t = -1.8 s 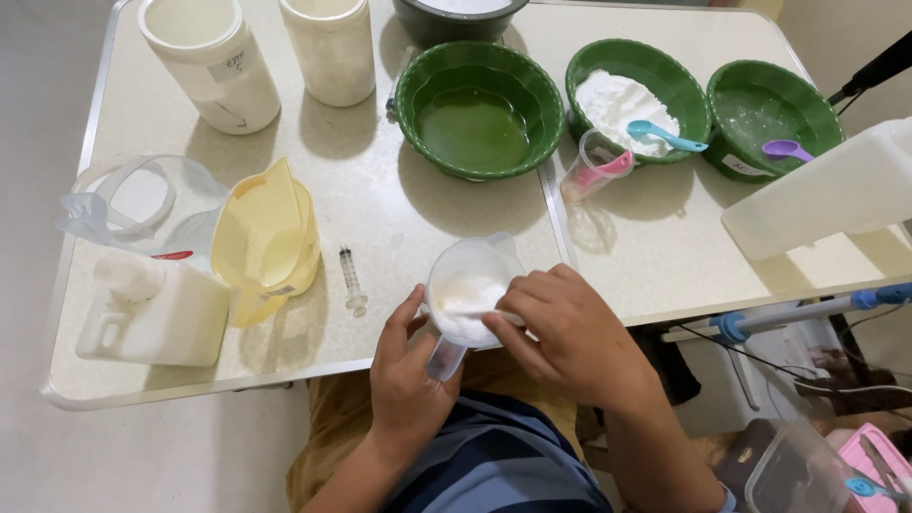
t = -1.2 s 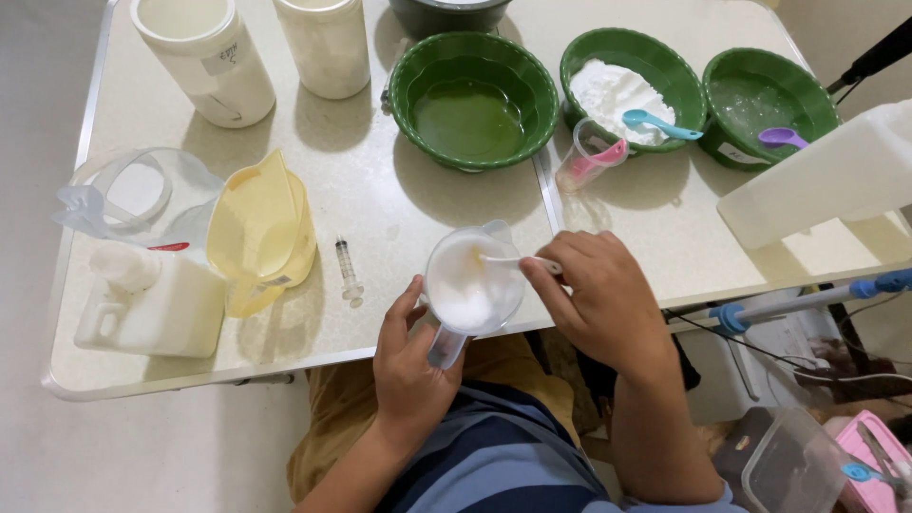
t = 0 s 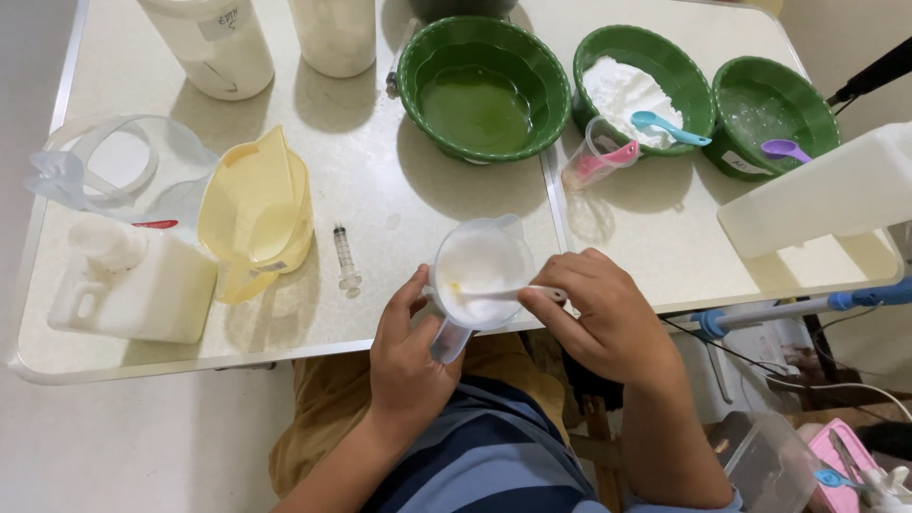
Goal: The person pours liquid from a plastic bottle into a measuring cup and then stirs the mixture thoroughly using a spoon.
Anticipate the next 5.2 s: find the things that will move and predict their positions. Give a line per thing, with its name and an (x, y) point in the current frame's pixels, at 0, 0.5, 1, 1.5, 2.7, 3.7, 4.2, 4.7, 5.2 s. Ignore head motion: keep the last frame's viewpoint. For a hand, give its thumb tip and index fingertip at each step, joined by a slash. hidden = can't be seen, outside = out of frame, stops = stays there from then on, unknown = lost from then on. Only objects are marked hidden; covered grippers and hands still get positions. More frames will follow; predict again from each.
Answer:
small yellow spatula spoon with white handle: (506, 294) (524, 264) (524, 300) (501, 281) (511, 304) (528, 285) (505, 270) (527, 274) (523, 301)
right hand: (524, 298)/(530, 301) (542, 266)/(550, 276) (532, 300)/(537, 308) (521, 287)/(525, 288) (521, 304)/(531, 311) (542, 284)/(546, 288) (525, 281)/(534, 278) (542, 276)/(551, 284) (534, 292)/(541, 311)

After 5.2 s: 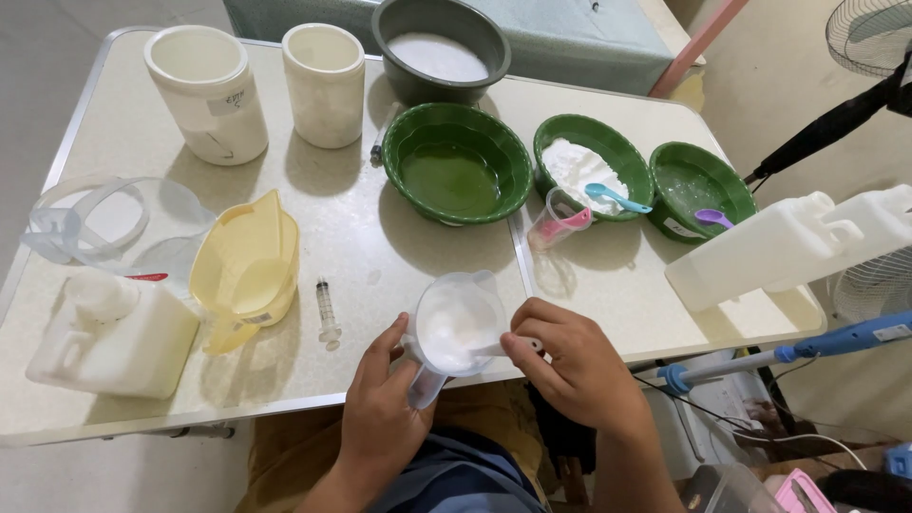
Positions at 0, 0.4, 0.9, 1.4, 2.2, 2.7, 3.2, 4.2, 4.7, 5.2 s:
small yellow spatula spoon with white handle: (496, 348) (489, 346) (502, 320) (483, 332) (476, 347) (497, 326) (496, 319) (506, 340) (503, 312) (468, 367)
right hand: (505, 338)/(512, 358) (500, 341)/(503, 355) (517, 317)/(522, 329) (505, 328)/(504, 347) (488, 348)/(494, 356) (509, 321)/(518, 335) (512, 322)/(524, 336) (514, 332)/(542, 358) (550, 303)/(544, 344) (469, 373)/(487, 382)

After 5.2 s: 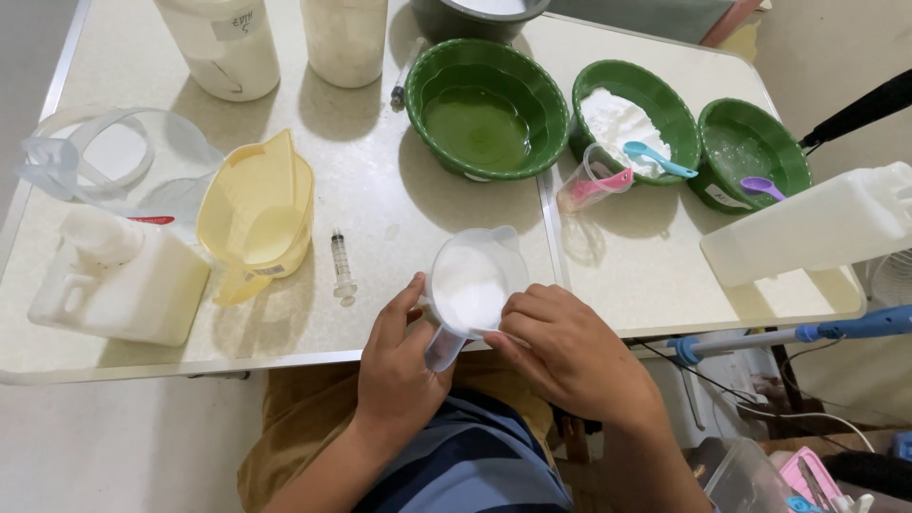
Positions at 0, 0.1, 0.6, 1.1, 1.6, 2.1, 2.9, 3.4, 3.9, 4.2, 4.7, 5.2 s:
small yellow spatula spoon with white handle: (487, 333) (492, 325) (504, 308) (516, 307) (519, 301) (512, 296) (509, 300) (501, 280) (512, 316) (496, 306) (509, 318) (523, 292)
left hand: (456, 334)/(438, 328) (461, 334)/(438, 323) (462, 334)/(434, 314) (459, 334)/(440, 311) (460, 335)/(438, 320) (458, 336)/(435, 336) (461, 335)/(441, 325) (463, 334)/(435, 332) (461, 336)/(438, 324) (457, 333)/(442, 309) (459, 334)/(434, 338) (456, 334)/(429, 347)
right hand: (489, 340)/(506, 350) (507, 335)/(524, 344) (528, 303)/(544, 316) (532, 310)/(556, 322) (530, 312)/(560, 326) (526, 306)/(554, 320) (514, 301)/(541, 321) (514, 286)/(528, 286) (515, 315)/(520, 313) (490, 316)/(492, 306) (514, 325)/(517, 311) (525, 293)/(534, 289)

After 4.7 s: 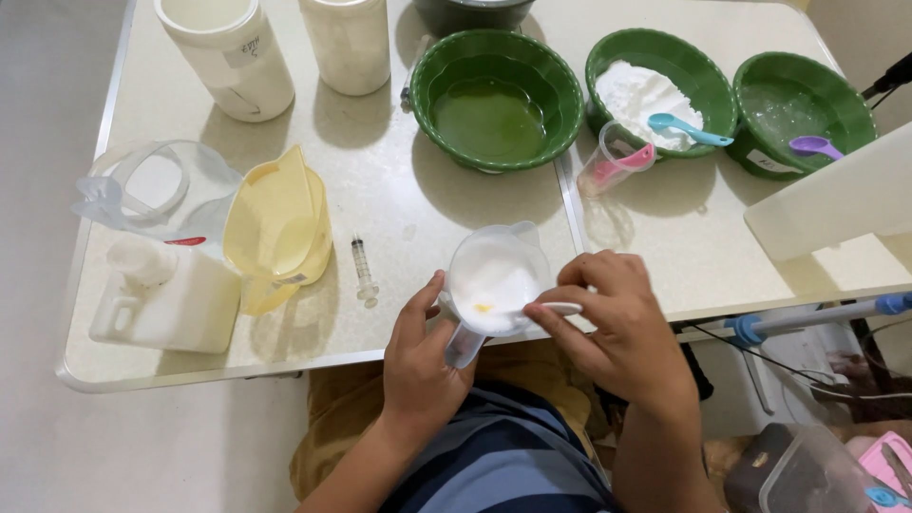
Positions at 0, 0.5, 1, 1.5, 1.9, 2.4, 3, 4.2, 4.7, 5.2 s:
small yellow spatula spoon with white handle: (526, 311) (539, 284) (515, 276) (514, 314) (537, 279) (536, 299) (520, 275) (511, 302) (535, 293) (538, 265)
right hand: (531, 318)/(535, 304) (541, 284)/(550, 280) (516, 290)/(522, 278) (509, 328)/(509, 313) (537, 287)/(547, 281) (539, 301)/(549, 299) (526, 286)/(527, 274) (511, 297)/(508, 301) (538, 294)/(547, 290) (534, 271)/(543, 264)

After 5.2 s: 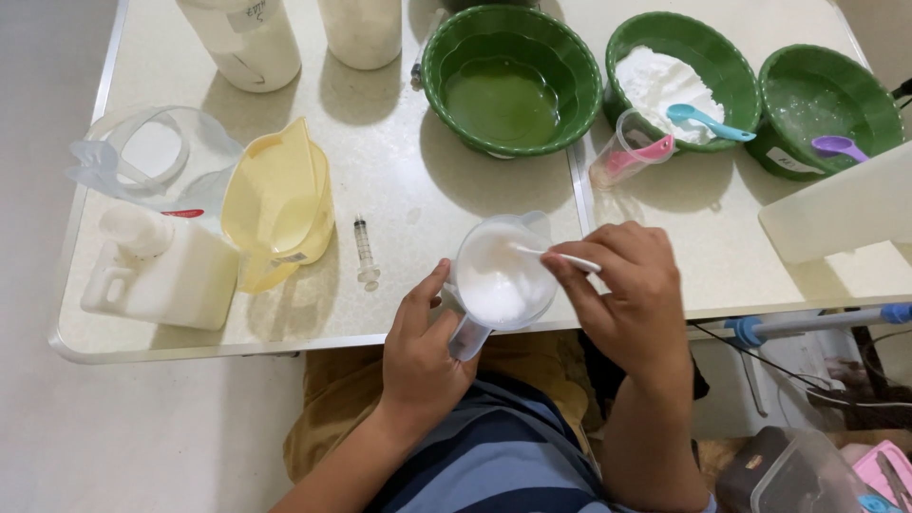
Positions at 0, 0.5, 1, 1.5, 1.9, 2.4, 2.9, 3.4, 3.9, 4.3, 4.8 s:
clear plastic measuring cup with handle: (503, 274) (502, 274) (505, 275) (502, 274) (502, 272) (508, 275) (505, 273) (501, 274) (518, 298) (560, 327) (513, 358)
small yellow spatula spoon with white handle: (547, 256) (523, 293) (547, 281) (523, 275) (519, 297) (546, 288) (522, 277) (531, 308) (571, 318) (607, 367) (554, 378)
left hand: (479, 320)/(455, 332) (481, 319)/(457, 330) (481, 323)/(456, 331) (481, 319)/(456, 330) (478, 318)/(457, 325) (481, 321)/(456, 332) (483, 318)/(457, 332) (482, 323)/(460, 317) (506, 355)/(469, 344) (541, 392)/(511, 348) (502, 415)/(478, 368)
right hand: (543, 263)/(553, 256) (523, 305)/(522, 288) (556, 280)/(564, 278) (523, 291)/(526, 276) (516, 311)/(518, 294) (550, 290)/(556, 285) (523, 294)/(528, 276) (534, 320)/(533, 308) (577, 330)/(576, 315) (618, 385)/(615, 362) (546, 394)/(548, 378)

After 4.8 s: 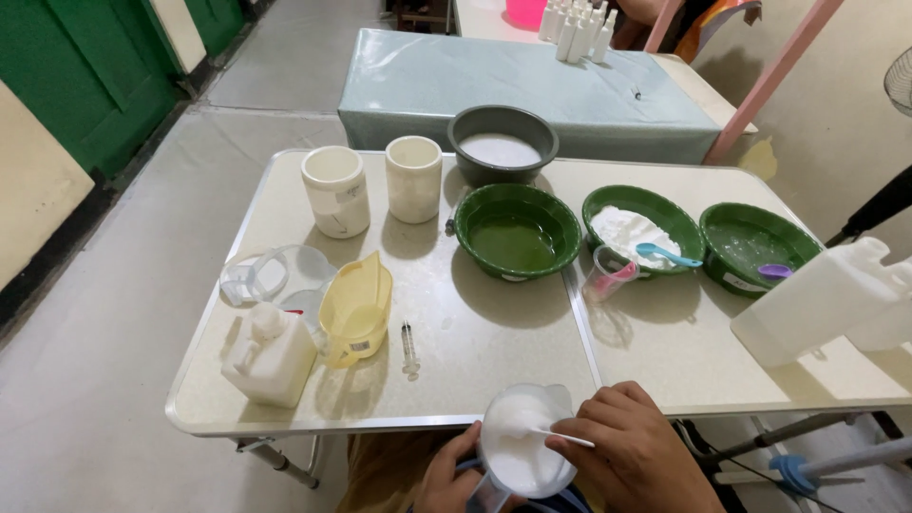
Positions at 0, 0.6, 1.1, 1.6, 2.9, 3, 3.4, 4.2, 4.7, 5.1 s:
clear plastic measuring cup with handle: (526, 440) (524, 433) (509, 401) (505, 394) (509, 386) stops
small yellow spatula spoon with white handle: (554, 435) (546, 438) (531, 417) (529, 407) (526, 383) (534, 398) (529, 400) (516, 398) (539, 402) (538, 411)
left hand: (518, 496)/(496, 451) (522, 482)/(489, 475) (506, 445)/(480, 434) (501, 439)/(477, 426) (503, 434)/(477, 424) (502, 434)/(479, 415) (504, 434)/(482, 409) (502, 433)/(478, 416) (501, 435)/(476, 419) (498, 433)/(479, 407)
right hand: (549, 447)/(550, 436) (538, 448)/(541, 440) (525, 427)/(533, 422) (529, 417)/(530, 405) (529, 394)/(531, 381) (535, 408)/(532, 396) (527, 410)/(524, 398) (516, 407)/(519, 395) (546, 406)/(542, 402) (533, 423)/(529, 412)

